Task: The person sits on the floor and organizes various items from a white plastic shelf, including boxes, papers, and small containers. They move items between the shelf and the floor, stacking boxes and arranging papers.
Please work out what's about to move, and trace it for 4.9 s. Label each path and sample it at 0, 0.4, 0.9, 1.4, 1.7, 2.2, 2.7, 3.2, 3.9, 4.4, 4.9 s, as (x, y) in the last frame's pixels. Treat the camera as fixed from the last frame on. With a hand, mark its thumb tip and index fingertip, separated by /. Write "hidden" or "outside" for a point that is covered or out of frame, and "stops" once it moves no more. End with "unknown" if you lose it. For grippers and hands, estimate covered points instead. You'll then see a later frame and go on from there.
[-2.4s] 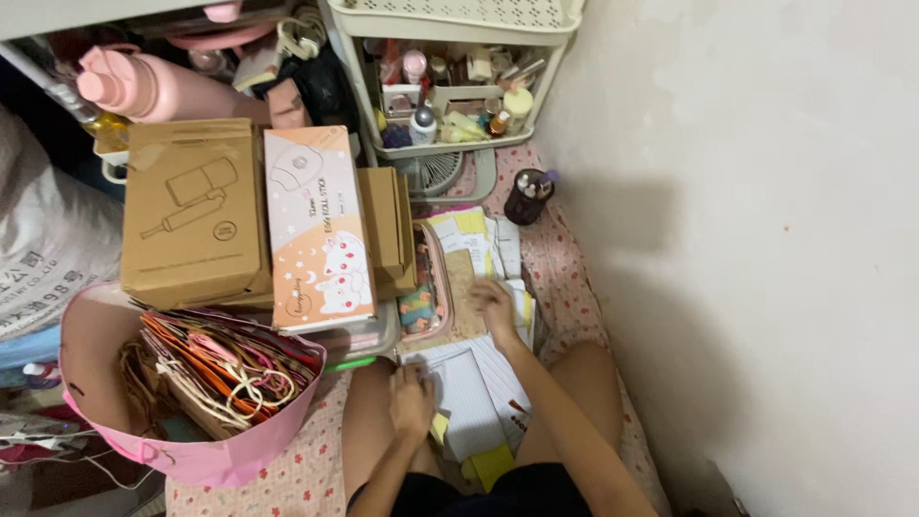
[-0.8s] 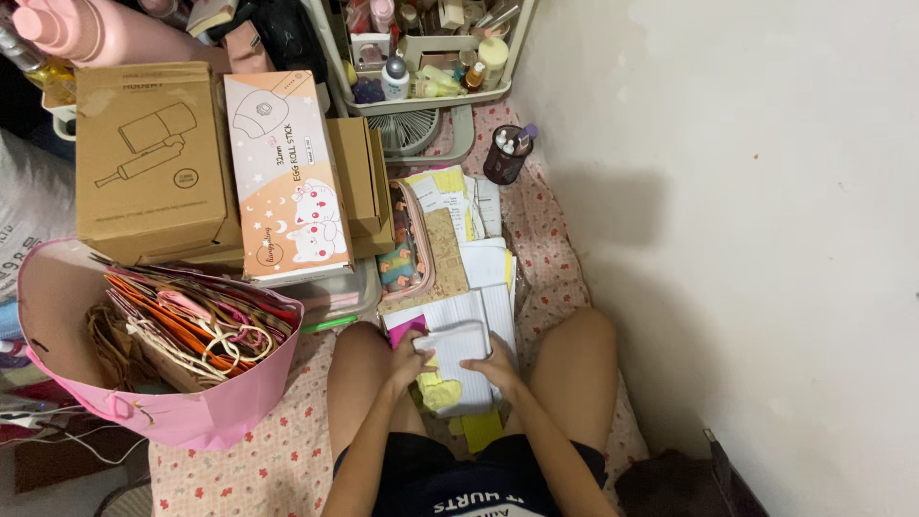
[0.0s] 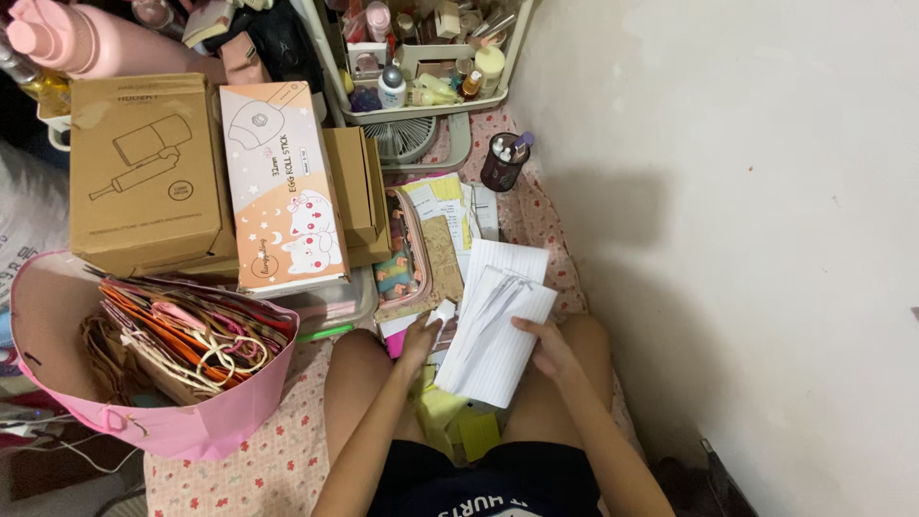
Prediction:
folded white lined sheets: (495, 327) (479, 336) (429, 318) (435, 333) (434, 328) (433, 330) (420, 340) (413, 338) (420, 329) (463, 319) (470, 329)
bunch of yellow and white paper scraps: (435, 399) (442, 401) (451, 404) hidden hidden hidden (462, 395) (462, 395) (478, 356) (490, 319) (468, 313)
left hand: (441, 319)/(447, 313) (475, 328)/(454, 305) (423, 316)/(417, 301) (427, 330)/(428, 318) (426, 325)/(426, 314) (422, 323)/(421, 316) (409, 333)/(411, 322) (404, 334)/(404, 321) (414, 330)/(414, 317) (455, 311)/(457, 299) (467, 324)/(461, 310)
right hand: (515, 320)/(520, 306) (497, 316)/(491, 312) (456, 398)/(451, 379) (419, 391)/(415, 371) (425, 394)/(424, 376) (438, 380)/(439, 368) (490, 392)/(480, 365) (485, 385)/(466, 341) (493, 360)/(481, 341) (498, 315)/(498, 293) (469, 326)/(495, 284)

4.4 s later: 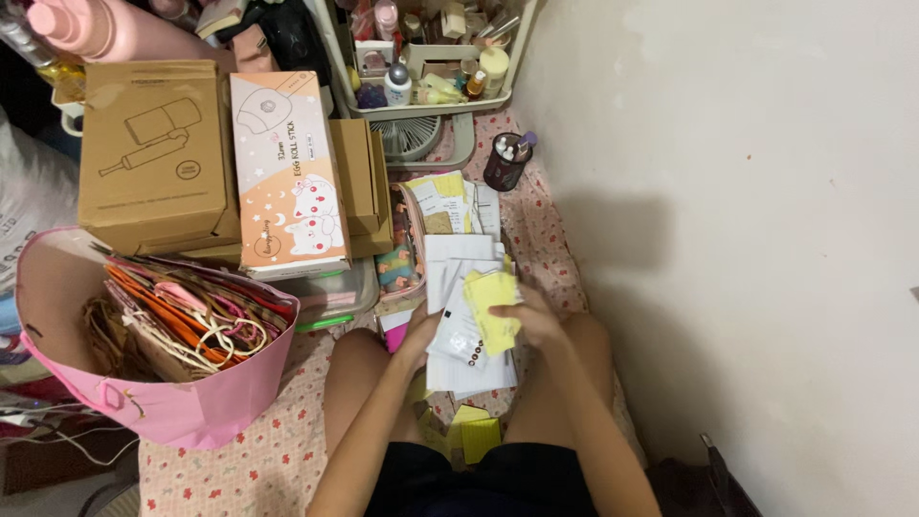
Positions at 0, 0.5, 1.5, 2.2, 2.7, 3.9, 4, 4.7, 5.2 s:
folded white lined sheets: (459, 313) (465, 322) (366, 397) (347, 387) (356, 362) (325, 354) stops
bunch of yellow and white paper scraps: (485, 313) (463, 306) (364, 379) (329, 358) (332, 345) (342, 376) stops
white lined notepad: (473, 328) (473, 328) (473, 328) (473, 328) (473, 328) (473, 328) (473, 328) (461, 346) (398, 365)
left hand: (451, 304)/(453, 294) (463, 317)/(457, 304) (359, 385)/(364, 376) (329, 365)/(327, 362) (337, 350)/(329, 351) (381, 358)/(363, 344) (409, 349)/(391, 332) (459, 366)/(455, 357) (406, 373)/(407, 364)
right hand: (494, 310)/(495, 288) (465, 320)/(492, 279) (391, 382)/(413, 352) (379, 385)/(384, 360) (393, 346)/(402, 325) (450, 346)/(441, 341) (460, 339)/(453, 327) (497, 347)/(496, 337) (441, 349)/(426, 336)

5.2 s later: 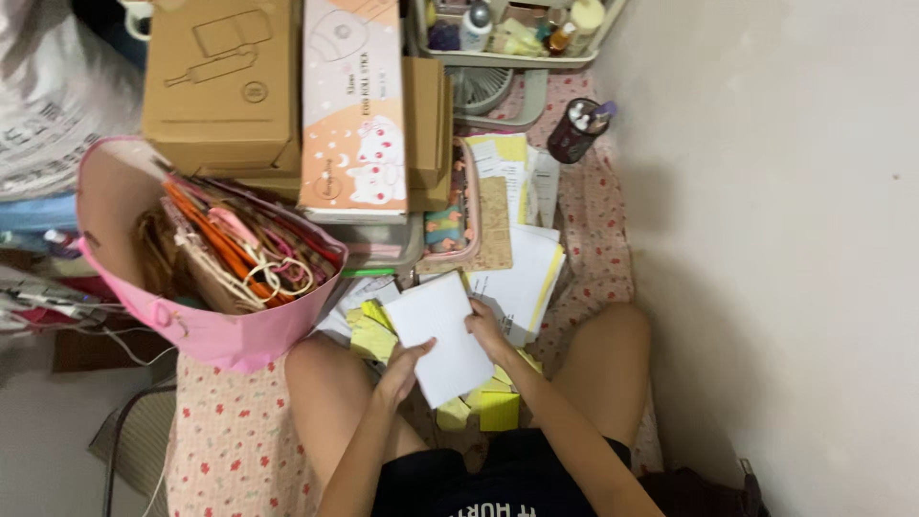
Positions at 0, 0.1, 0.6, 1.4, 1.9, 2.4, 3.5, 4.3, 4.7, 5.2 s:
white lined notepad: (438, 339) (421, 343) (381, 330) (382, 309) stops
bunch of yellow sticky notes: (495, 406) (495, 406) (495, 406) (488, 400) (481, 409) (472, 391) (399, 327) (365, 312) stops
stack of white and yellow documents: (517, 283) (517, 283) (517, 283) (517, 283) (517, 283) (517, 283) (517, 283) (509, 288) (508, 265) (498, 242)
left hand: (432, 341)/(433, 333) (412, 341)/(410, 335) (369, 331)/(352, 332) (449, 397)/(473, 352) (442, 399)/(453, 382) (448, 370)/(460, 349) (397, 328)/(388, 313) (422, 315)/(419, 303) (459, 301)/(453, 297) (438, 276)/(438, 281)
right hand: (468, 323)/(455, 308) (454, 324)/(446, 310) (487, 359)/(489, 363) (506, 412)/(486, 369) (495, 406)/(484, 395) (497, 414)/(484, 393) (420, 328)/(419, 303) (536, 305)/(542, 302) (538, 272)/(546, 262) (520, 277)/(536, 246)

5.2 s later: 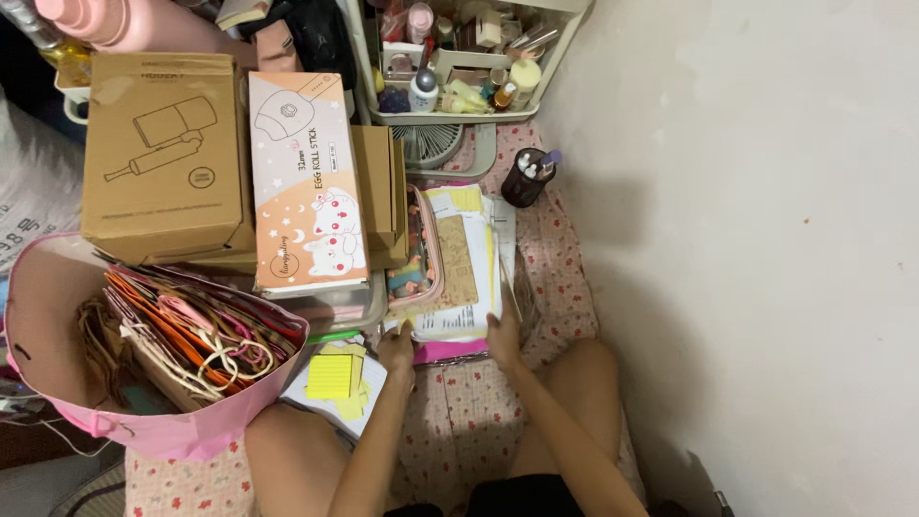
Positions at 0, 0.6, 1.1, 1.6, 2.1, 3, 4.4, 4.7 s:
left hand: (407, 323)/(408, 327) (408, 351)/(398, 340) (408, 350)/(398, 331) (424, 335)/(422, 291) (417, 302)/(429, 263) (435, 309)/(425, 276) (444, 144)/(452, 113) (457, 134)/(460, 113)
right hand: (490, 318)/(502, 285) (481, 319)/(494, 288) (475, 324)/(491, 292) (480, 320)/(482, 294) (483, 318)/(480, 301) (472, 146)/(482, 120) (459, 142)/(459, 120) (477, 131)/(477, 111)

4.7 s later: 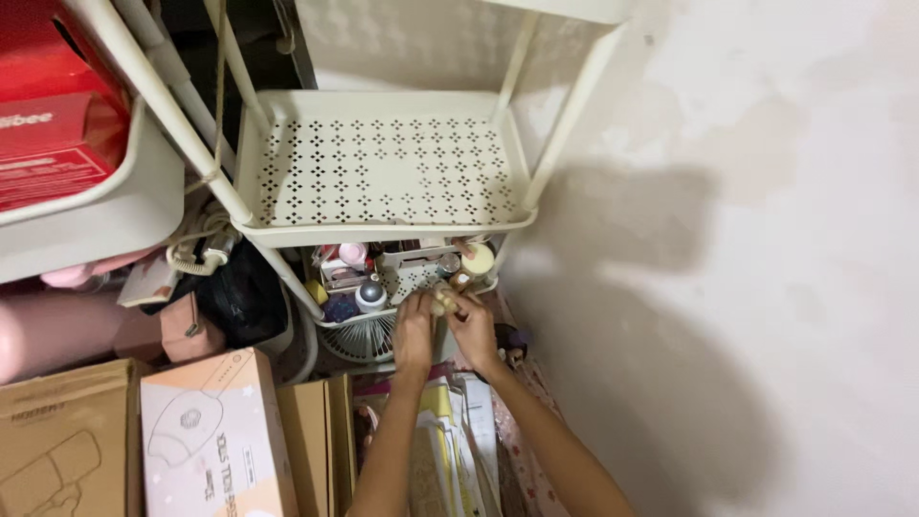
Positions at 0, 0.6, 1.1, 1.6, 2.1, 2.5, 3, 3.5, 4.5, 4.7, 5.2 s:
pale yellow cosmetic tubes: (442, 303) (503, 383) (512, 425) (520, 423) (525, 430) stops
left hand: (427, 313)/(428, 289) (479, 400)/(492, 381) (506, 439)/(500, 409) (509, 470)/(518, 424) (445, 390)/(443, 345) (392, 381)/(363, 314) (392, 387)/(363, 314) (377, 362)/(349, 295) (361, 313)/(360, 291) (361, 310)/(359, 291) (354, 310)/(358, 292)
right hand: (447, 311)/(445, 289) (504, 373)/(513, 368) (547, 439)/(538, 428) (547, 470)/(526, 443) (507, 387)/(494, 348) (431, 376)/(433, 324) (425, 375)/(430, 319) (403, 356)/(413, 298) (390, 317)/(374, 285) (389, 313)/(377, 287) (400, 313)/(392, 295)

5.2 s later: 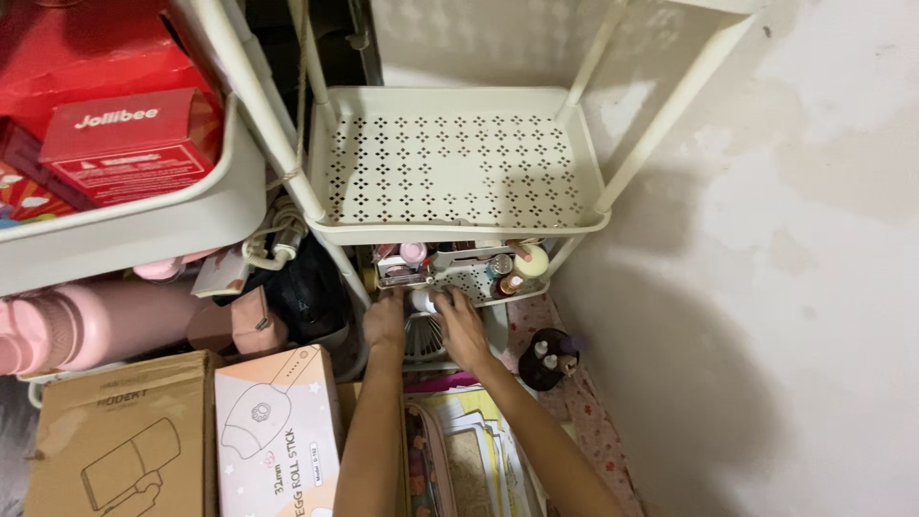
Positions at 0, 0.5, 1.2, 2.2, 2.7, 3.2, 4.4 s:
white bottle with gray cap: (425, 300) (468, 340) (444, 377) (452, 381) (433, 337) (446, 349) (455, 359)
small purple container: hidden (401, 304) (414, 349) (429, 365) (414, 323) (428, 331) (437, 338)
left hand: (389, 307)/(393, 290) (385, 311)/(387, 303) (423, 340)/(413, 323) (377, 311)/(377, 290) (382, 311)/(382, 292) (384, 301)/(377, 285) (391, 301)/(378, 295)
right hand: (440, 315)/(433, 296) (464, 334)/(474, 305) (446, 361)/(448, 331) (452, 351)/(445, 342) (441, 305)/(436, 299) (452, 315)/(447, 307) (460, 328)/(455, 322)

